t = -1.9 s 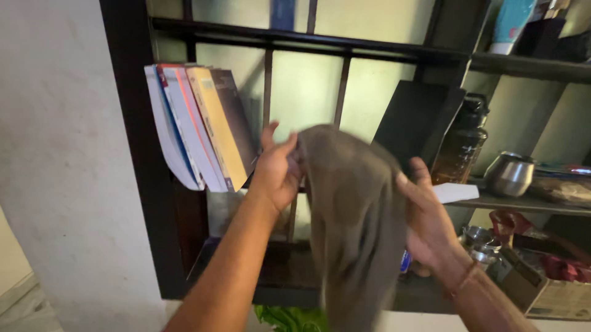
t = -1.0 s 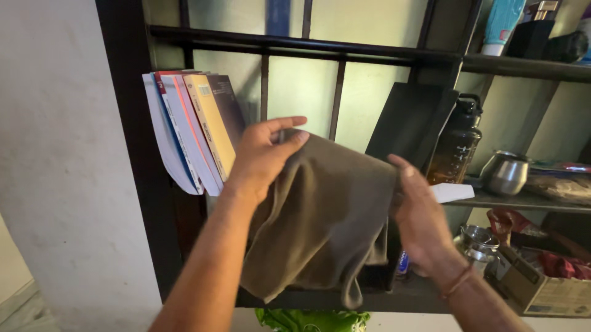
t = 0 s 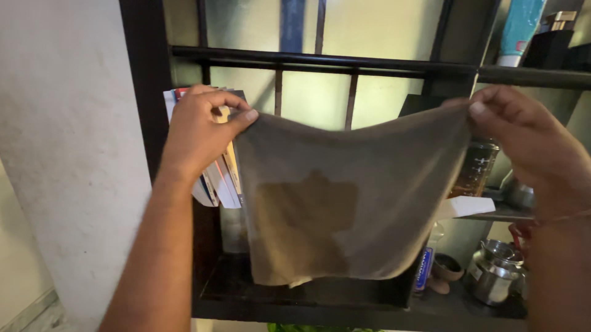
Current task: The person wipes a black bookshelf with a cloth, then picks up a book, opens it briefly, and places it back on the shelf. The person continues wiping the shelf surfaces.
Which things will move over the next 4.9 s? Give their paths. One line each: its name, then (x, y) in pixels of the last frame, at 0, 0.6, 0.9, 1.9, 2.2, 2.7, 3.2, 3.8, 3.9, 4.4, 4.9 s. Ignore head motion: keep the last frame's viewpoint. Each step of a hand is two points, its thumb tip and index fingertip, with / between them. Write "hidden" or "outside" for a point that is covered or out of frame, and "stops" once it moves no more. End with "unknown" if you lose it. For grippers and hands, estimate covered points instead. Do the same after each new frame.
grey-brown cloth: (342, 198) (339, 214) (327, 239) (331, 249) (329, 250) (342, 211) (363, 214) (340, 200) (325, 202) (343, 189) (342, 176)
left hand: (254, 115)/(244, 108) (311, 137)/(300, 125) (331, 160)/(331, 152) (314, 189)/(316, 190) (334, 174)/(333, 165) (324, 169)/(331, 146) (327, 164)/(316, 156) (298, 108)/(281, 89) (295, 115)/(278, 100) (326, 170)/(302, 141) (325, 160)/(318, 122)
right hand: (475, 109)/(463, 110) (377, 142)/(367, 139) (363, 161)/(350, 160) (363, 162)/(352, 151) (342, 170)/(332, 166) (348, 151)/(342, 142) (399, 131)/(390, 130) (410, 151)/(348, 156) (364, 183)/(334, 179) (356, 181)/(355, 163) (376, 171)/(401, 137)

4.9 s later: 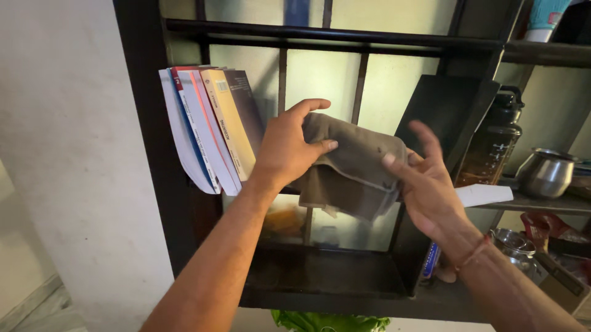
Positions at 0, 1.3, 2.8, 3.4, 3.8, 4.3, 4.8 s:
grey-brown cloth: (353, 164) (380, 165) (299, 171) (327, 173) (319, 174) (313, 181) (312, 183)
left hand: (334, 146)/(326, 105) (345, 139)/(350, 151) (326, 188)/(311, 189) (361, 196)/(345, 183) (348, 187)/(332, 183) (334, 199)/(323, 176) (334, 206)/(326, 180)
right hand: (390, 158)/(417, 121) (378, 173)/(376, 155) (367, 208)/(369, 196) (367, 199)/(369, 194) (365, 203)/(366, 196) (368, 202)/(371, 193) (364, 203)/(366, 196)

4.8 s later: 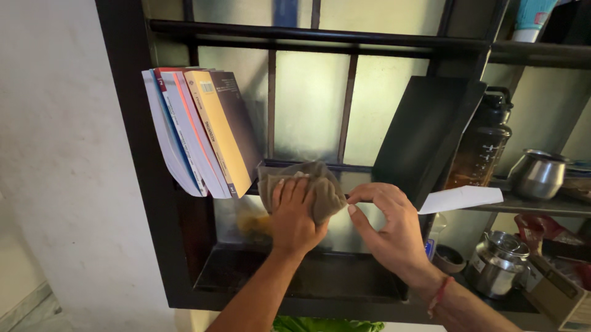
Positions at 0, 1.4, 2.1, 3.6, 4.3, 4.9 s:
grey-brown cloth: (303, 187) (280, 206) (257, 215) (271, 253) (368, 264) (362, 266)
left hand: (325, 210)/(316, 184) (253, 199)/(268, 194) (243, 203)/(254, 190) (294, 270)/(281, 258) (395, 276)/(383, 255) (392, 285)/(369, 257)
right hand: (352, 208)/(354, 201) (355, 208)/(356, 199) (354, 212)/(355, 203) (356, 208)/(355, 200) (386, 183)/(387, 175) (383, 187)/(384, 178)

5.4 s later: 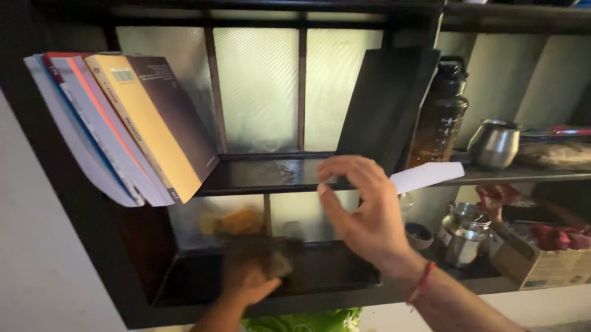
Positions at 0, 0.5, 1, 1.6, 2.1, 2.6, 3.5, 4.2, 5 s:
grey-brown cloth: (259, 258) (325, 270) (212, 265) (333, 257) (239, 276) (211, 279) (180, 268) (175, 277) (123, 232)
left hand: (283, 284)/(281, 261) (371, 288)/(362, 252) (247, 267)/(227, 245) (360, 272)/(351, 246) (263, 281)/(256, 268) (240, 283)/(225, 269) (223, 268)/(208, 260) (181, 284)/(184, 276) (144, 251)/(142, 239)
right hand: (325, 191)/(326, 177) (302, 206)/(304, 181) (317, 194)/(320, 178) (330, 177)/(332, 163) (288, 219)/(289, 200) (273, 232)/(272, 214) (274, 233)/(273, 215) (276, 240)/(275, 224) (272, 237)/(270, 219)

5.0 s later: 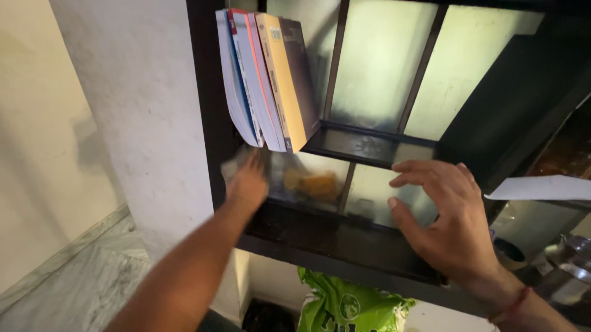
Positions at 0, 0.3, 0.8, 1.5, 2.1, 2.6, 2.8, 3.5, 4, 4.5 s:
grey-brown cloth: (242, 171) (247, 206) (233, 173) (266, 230) (395, 231) (348, 94) (353, 145) (410, 198) outside outside
left hand: (254, 191)/(253, 181) (255, 226)/(253, 219) (227, 193)/(249, 169) (277, 219)/(252, 210) (372, 214)/(376, 217) (384, 126)/(350, 92) (382, 167)/(369, 147) (398, 155)/(418, 168) (387, 170)/(381, 145) (455, 205)/(477, 181)
right hand: (394, 204)/(398, 189) (392, 207)/(395, 190) (389, 209)/(391, 192) (380, 219)/(383, 203) (428, 190)/(442, 172) (487, 177)/(530, 163) (483, 180)/(516, 165) (419, 192)/(459, 155) outside outside

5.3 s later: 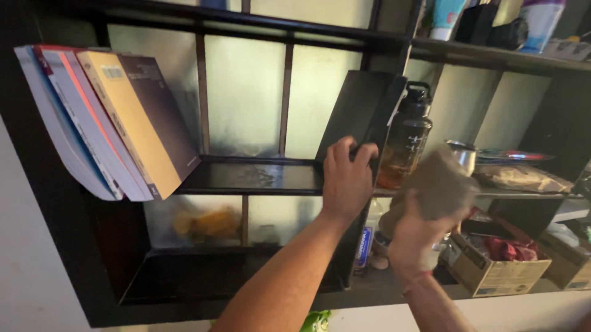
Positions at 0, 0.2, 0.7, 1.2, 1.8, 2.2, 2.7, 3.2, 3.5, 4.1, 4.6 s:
grey-brown cloth: (432, 189) (378, 196) (345, 254) (342, 223) (346, 273) (312, 271) (220, 299) (259, 276) (232, 257) (254, 250) (343, 74)
left hand: (364, 166)/(373, 148) (370, 172)/(374, 148) (331, 207)/(338, 175) (246, 233)/(258, 208) (218, 230)/(233, 185) (223, 229)/(227, 185) (217, 229)/(222, 184) (206, 217)/(222, 184) (202, 219)/(224, 185) (199, 222)/(216, 183) (239, 186)/(227, 179)
right hand: (412, 195)/(462, 187) (362, 222)/(390, 192) (343, 273)/(333, 241) (348, 245)/(332, 222) (344, 281)/(329, 266) (302, 275)/(310, 263) (226, 322)/(209, 302) (247, 287)/(248, 277) (241, 255)/(224, 243) (259, 245)/(252, 221) (310, 89)/(343, 65)

